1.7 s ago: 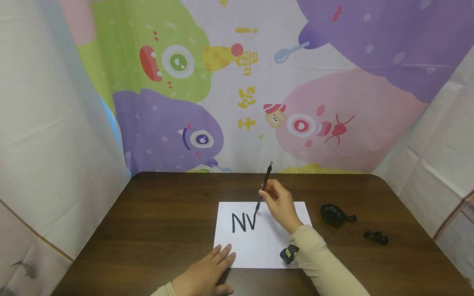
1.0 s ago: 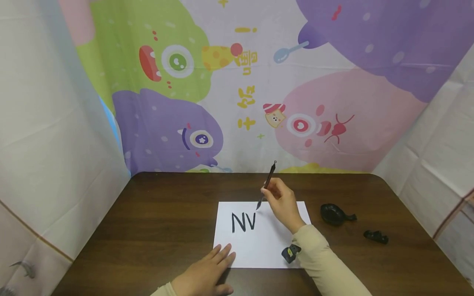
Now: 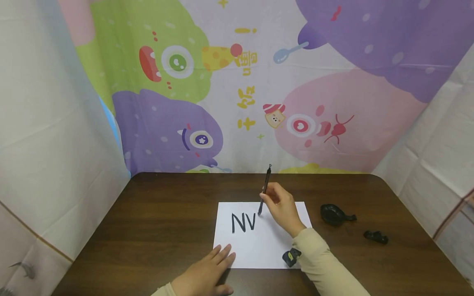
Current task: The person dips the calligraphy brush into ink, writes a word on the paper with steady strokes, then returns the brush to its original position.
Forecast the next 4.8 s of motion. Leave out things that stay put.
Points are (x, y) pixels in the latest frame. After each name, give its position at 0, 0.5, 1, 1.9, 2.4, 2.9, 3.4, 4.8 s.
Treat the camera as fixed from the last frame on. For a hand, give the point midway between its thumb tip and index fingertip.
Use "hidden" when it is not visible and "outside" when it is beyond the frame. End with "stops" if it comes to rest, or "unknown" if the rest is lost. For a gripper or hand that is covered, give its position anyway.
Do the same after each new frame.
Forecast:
black calligraphy brush: (264, 190) (265, 191) (264, 192) (265, 195) (274, 190) (282, 187) (282, 188) (276, 190)
right hand: (258, 190) (258, 190) (258, 192) (259, 196) (267, 190) (274, 189) (274, 190) (269, 191)

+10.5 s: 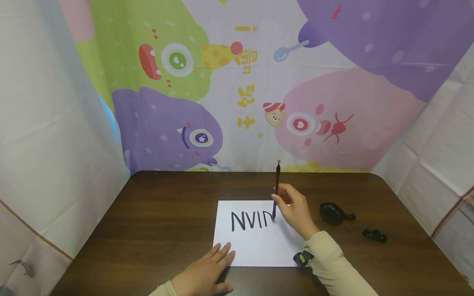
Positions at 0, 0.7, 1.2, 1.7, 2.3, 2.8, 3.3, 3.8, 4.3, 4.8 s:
black calligraphy brush: (276, 191) (273, 193) (270, 194) (271, 193) (281, 187) (287, 185) (291, 185) (290, 186) stops
right hand: (269, 191) (267, 193) (264, 195) (265, 194) (273, 188) (278, 187) (282, 186) (282, 187) stops

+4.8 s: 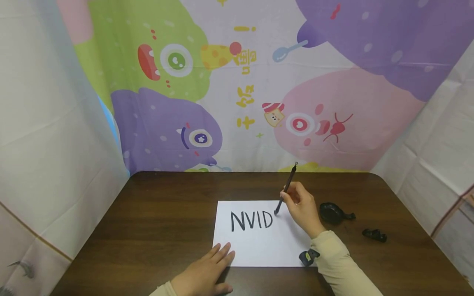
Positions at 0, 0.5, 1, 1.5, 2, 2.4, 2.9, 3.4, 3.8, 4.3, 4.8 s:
black calligraphy brush: (286, 188) (285, 189) (285, 190) (284, 191) (284, 191) (286, 189) (292, 185) (296, 183) (296, 185) stops

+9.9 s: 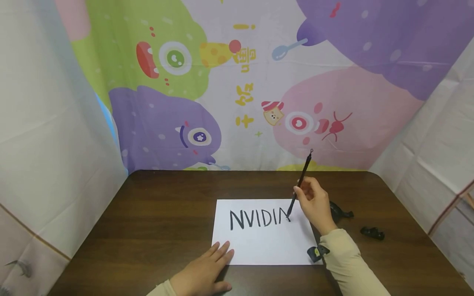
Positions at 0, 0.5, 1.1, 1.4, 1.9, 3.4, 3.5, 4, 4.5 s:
black calligraphy brush: (299, 184) (298, 184) (296, 186) (297, 186) (297, 185) (321, 178) (325, 178) (344, 170) (368, 176)
right hand: (291, 184) (289, 185) (288, 187) (288, 187) (289, 187) (311, 177) (315, 177) (332, 175) (357, 175)

